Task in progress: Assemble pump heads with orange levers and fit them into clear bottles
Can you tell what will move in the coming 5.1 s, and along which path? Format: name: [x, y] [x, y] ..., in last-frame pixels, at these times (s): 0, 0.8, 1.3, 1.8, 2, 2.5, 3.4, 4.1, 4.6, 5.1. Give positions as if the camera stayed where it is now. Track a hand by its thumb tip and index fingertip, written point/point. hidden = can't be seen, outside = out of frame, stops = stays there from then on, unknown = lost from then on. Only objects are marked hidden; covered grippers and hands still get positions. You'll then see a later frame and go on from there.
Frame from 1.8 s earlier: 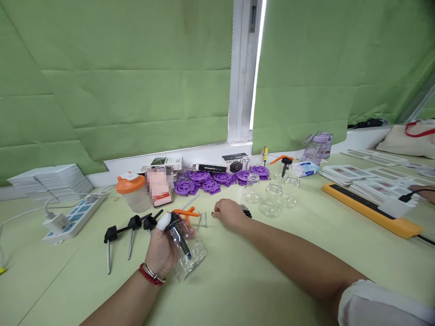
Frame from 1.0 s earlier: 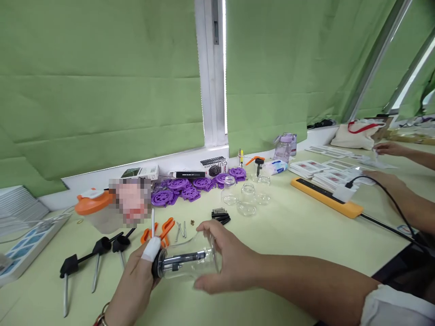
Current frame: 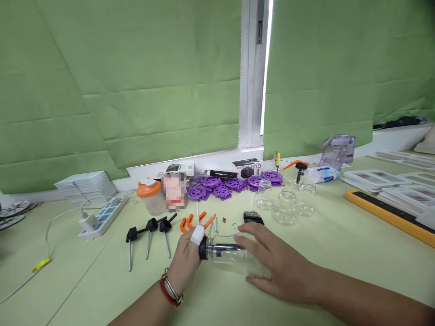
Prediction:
clear bottle: [238, 255] [300, 221] [291, 204] stops
black pump head with metal spout: [203, 247] [201, 243] [203, 244] [206, 248] [217, 237] [221, 240] [225, 237] stops
orange lever: [208, 223] [205, 218] [206, 220] [209, 240] [211, 250] [227, 263] [234, 259] stops
black pump cylinder: [231, 247] [227, 243] [229, 241] [226, 244] [235, 234] [234, 240] [238, 235] stops
right hand: [251, 278]/[234, 242] [298, 235]/[305, 218] [284, 217]/[302, 195] [236, 243]/[223, 239] [238, 235]/[242, 248] [239, 242]/[238, 237] [239, 238]/[238, 234] stops

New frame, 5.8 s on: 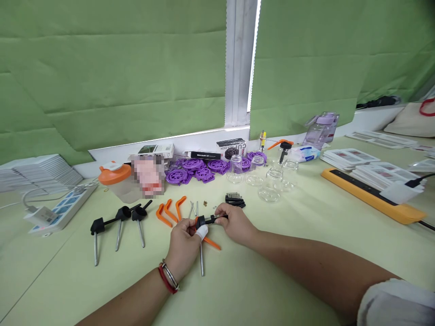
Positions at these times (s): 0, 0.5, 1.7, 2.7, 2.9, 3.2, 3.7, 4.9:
black pump head with metal spout: [200, 222] [201, 222] [194, 228] [189, 227] stops
orange lever: [210, 242] [210, 242] [204, 251] [208, 249] stops
black pump cylinder: [217, 217] [217, 216] [226, 222] [241, 216] [241, 216] [244, 215] [241, 210] [240, 213]
small metal spring: hidden hidden [205, 222] [229, 219] [229, 222] [229, 221] [222, 206] [235, 190]
left hand: [208, 225]/[203, 226] [208, 225]/[203, 226] [201, 234]/[196, 219] [214, 230]/[222, 230] [220, 222]/[224, 228] [217, 222]/[220, 230] [212, 206]/[215, 213] [226, 189]/[225, 191]
right hand: [218, 220]/[214, 217] [218, 219]/[215, 215] [222, 224]/[224, 224] [237, 220]/[238, 219] [238, 220]/[237, 220] [241, 217]/[239, 218] [237, 216]/[235, 205] [236, 210]/[231, 200]

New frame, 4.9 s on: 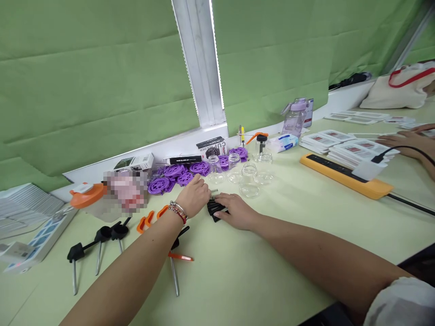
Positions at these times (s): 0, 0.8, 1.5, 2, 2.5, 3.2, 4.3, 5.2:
black pump head with metal spout: [175, 244] [175, 244] [167, 242] [164, 251] [164, 259] [153, 247] [160, 228] [50, 269]
orange lever: [180, 257] [180, 257] [178, 262] [157, 279] [156, 263] [153, 268] [150, 229] [155, 223]
left hand: [204, 194]/[204, 196] [203, 192]/[207, 194] [175, 239]/[165, 245] [175, 254]/[174, 246] [172, 262]/[179, 252] [166, 251]/[162, 245] [145, 231]/[145, 222] [68, 257]/[61, 266]
right hand: [215, 214]/[211, 204] [216, 214]/[211, 202] [216, 215]/[211, 203] [188, 255]/[195, 262] [172, 236]/[180, 245] [168, 226]/[173, 232] [171, 230]/[172, 217] [165, 269]/[165, 267]

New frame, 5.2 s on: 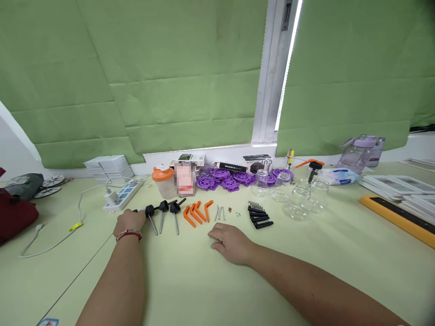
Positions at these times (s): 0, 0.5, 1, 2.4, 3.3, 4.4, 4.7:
black pump head with metal spout: [135, 213] [134, 222] [137, 215] stops
left hand: [143, 210]/[135, 215] [157, 196]/[146, 192] [261, 305]/[275, 256] [245, 272]/[253, 237] [244, 271]/[254, 236] [227, 243]/[233, 225] [169, 208]/[178, 201]

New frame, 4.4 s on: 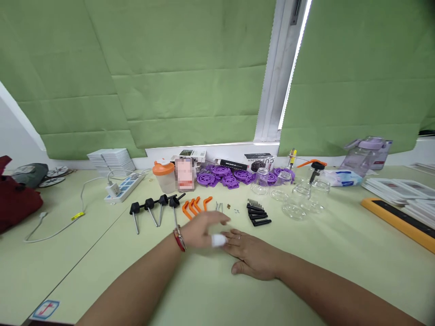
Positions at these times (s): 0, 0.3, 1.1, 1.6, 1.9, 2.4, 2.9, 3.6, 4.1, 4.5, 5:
black pump head with metal spout: [174, 201] [174, 202] [172, 208] [207, 220] [210, 229] [212, 220] [213, 226] stops
small brass nozzle tip: hidden hidden hidden hidden hidden hidden hidden hidden [243, 212] [247, 223] [248, 222]
left hand: [223, 238]/[230, 221] [168, 202]/[177, 195] [165, 211]/[170, 210] [206, 220]/[204, 221] [214, 226]/[209, 226] [221, 230]/[217, 227] [226, 235]/[219, 231] [223, 237]/[217, 232] [223, 236]/[218, 230] [225, 234]/[219, 232] [226, 234]/[223, 232]

